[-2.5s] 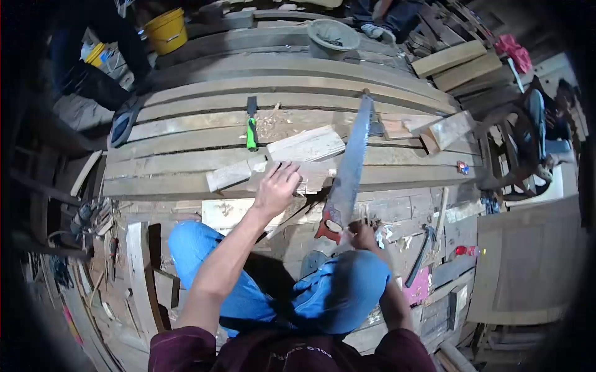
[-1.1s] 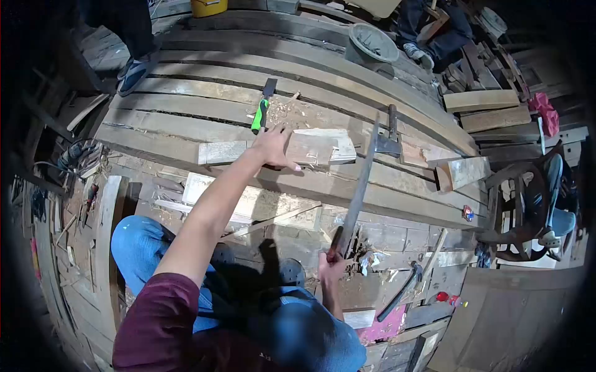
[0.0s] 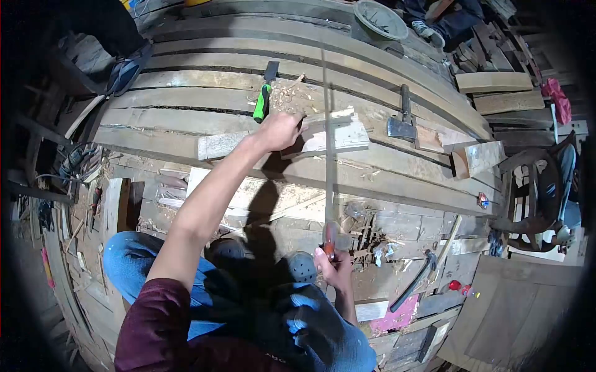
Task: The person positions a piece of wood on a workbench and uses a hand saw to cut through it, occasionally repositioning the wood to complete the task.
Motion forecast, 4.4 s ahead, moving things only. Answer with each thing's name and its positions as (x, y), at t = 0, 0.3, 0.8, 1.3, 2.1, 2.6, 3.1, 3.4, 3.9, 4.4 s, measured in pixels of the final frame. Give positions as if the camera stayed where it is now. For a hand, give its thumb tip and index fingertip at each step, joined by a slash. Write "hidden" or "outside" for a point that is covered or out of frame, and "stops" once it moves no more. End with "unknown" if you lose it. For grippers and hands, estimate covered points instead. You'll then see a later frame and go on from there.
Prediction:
hand saw with red handle: (330, 163) (326, 158) (322, 145) (320, 141) (311, 142) (317, 149) (321, 163) (322, 173) (319, 178) (317, 176)
left hand: (300, 128)/(301, 118) (293, 126)/(300, 117) (300, 119)/(294, 112) (301, 121)/(296, 113) (300, 120)/(298, 111) (297, 118)/(297, 109) (299, 121)/(298, 113) (304, 139)/(299, 130) (309, 164)/(303, 113) (302, 159)/(298, 110)
right hand: (317, 251)/(317, 261) (321, 241)/(322, 254) (332, 230)/(323, 246) (327, 237)/(325, 241) (334, 228)/(325, 243) (331, 236)/(323, 252) (332, 250)/(325, 263) (331, 265)/(326, 275) (325, 266)/(320, 275) (323, 263)/(319, 275)

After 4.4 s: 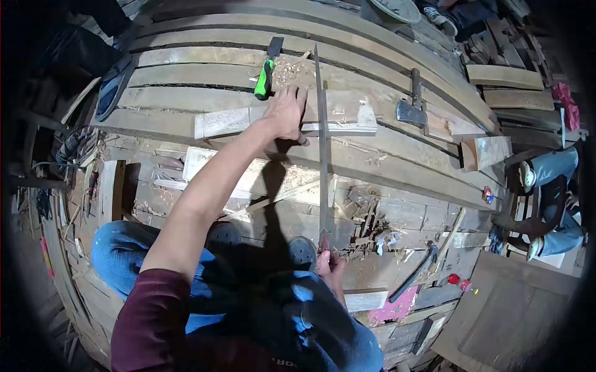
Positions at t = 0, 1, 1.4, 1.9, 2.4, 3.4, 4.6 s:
hand saw with red handle: (323, 158) (324, 164) (324, 166) (326, 169) (351, 144) (327, 166) (329, 129)
right hand: (324, 251)/(319, 263) (322, 258)/(318, 268) (316, 260)/(311, 266) (321, 266)/(316, 274) (335, 252)/(328, 261) (323, 261)/(319, 268) (323, 224)/(318, 238)

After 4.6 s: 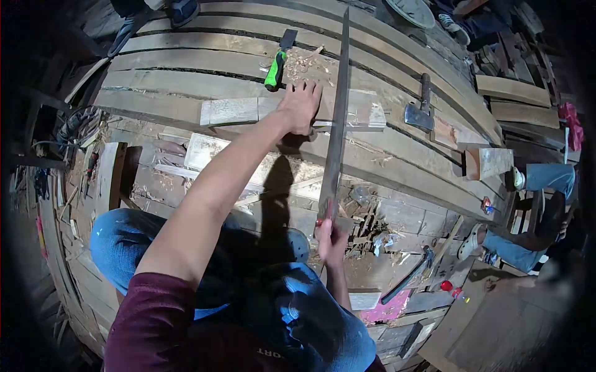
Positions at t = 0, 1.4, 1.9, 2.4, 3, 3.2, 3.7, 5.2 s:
hand saw with red handle: (338, 126) (340, 103) (340, 103) (346, 102) (341, 102) (340, 100) (339, 117) (342, 211)
right hand: (325, 221)/(318, 235) (327, 189)/(320, 203) (326, 189)/(318, 195) (333, 186)/(324, 198) (330, 184)/(320, 190) (332, 184)/(323, 192) (327, 200)/(321, 217) (323, 272)/(318, 280)

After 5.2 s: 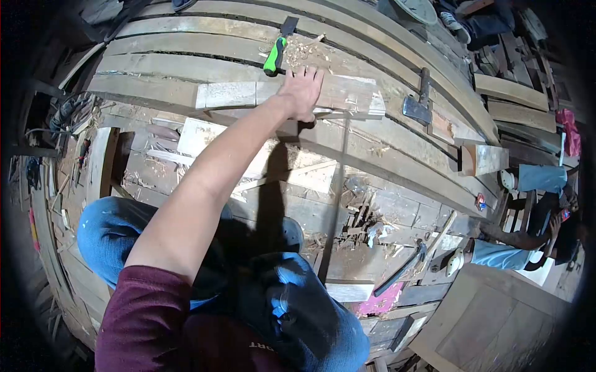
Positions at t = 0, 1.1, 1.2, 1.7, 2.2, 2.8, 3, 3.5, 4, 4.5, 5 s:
hand saw with red handle: (337, 200) (343, 101) (341, 104) (331, 174) (343, 105) (342, 101) (341, 109) (335, 177) (349, 125) (340, 111) (334, 175)
right hand: (318, 262)/(312, 271) (324, 183)/(315, 191) (323, 190)/(314, 196) (314, 272)/(307, 275) (324, 190)/(316, 196) (324, 184)/(316, 193) (321, 190)/(312, 197) (324, 273)/(318, 281) (333, 218)/(326, 226) (326, 185)/(319, 196) (322, 274)/(317, 282)

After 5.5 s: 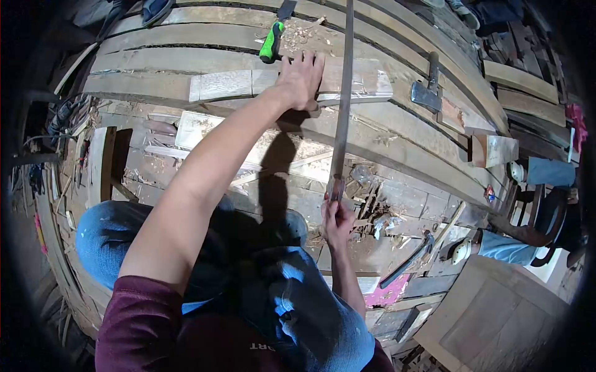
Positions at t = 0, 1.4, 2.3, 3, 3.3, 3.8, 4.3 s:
hand saw with red handle: (344, 107) (346, 98) (344, 94) (354, 107) (343, 73) (357, 78) (356, 77)
short notched wooden board: (337, 80) (335, 80) (336, 80) (344, 86) (351, 74) (346, 69) (342, 66)
left hand: (313, 104)/(318, 55) (312, 102)/(318, 52) (312, 102)/(317, 54) (321, 108)/(323, 59) (322, 96)/(335, 51) (328, 89)/(329, 45) (328, 78)/(335, 52)
right hand: (329, 201)/(325, 211) (333, 188)/(324, 190) (333, 185)/(324, 200) (326, 189)/(320, 192) (325, 174)/(316, 183) (336, 176)/(323, 189) (341, 172)/(326, 191)

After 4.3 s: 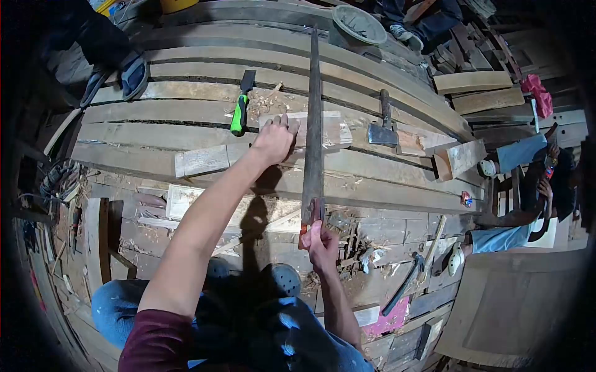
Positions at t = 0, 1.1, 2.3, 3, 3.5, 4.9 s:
hand saw with red handle: (314, 139) (343, 233) (317, 163) (315, 155) (317, 164) (319, 183)
left hand: (291, 143)/(293, 118) (293, 148)/(287, 114) (282, 127)/(285, 125) stops
right hand: (316, 223)/(306, 241) (331, 317)/(327, 324) (321, 263)/(314, 278) (319, 256)/(313, 267) (327, 257)/(316, 268) (332, 274)/(325, 290)

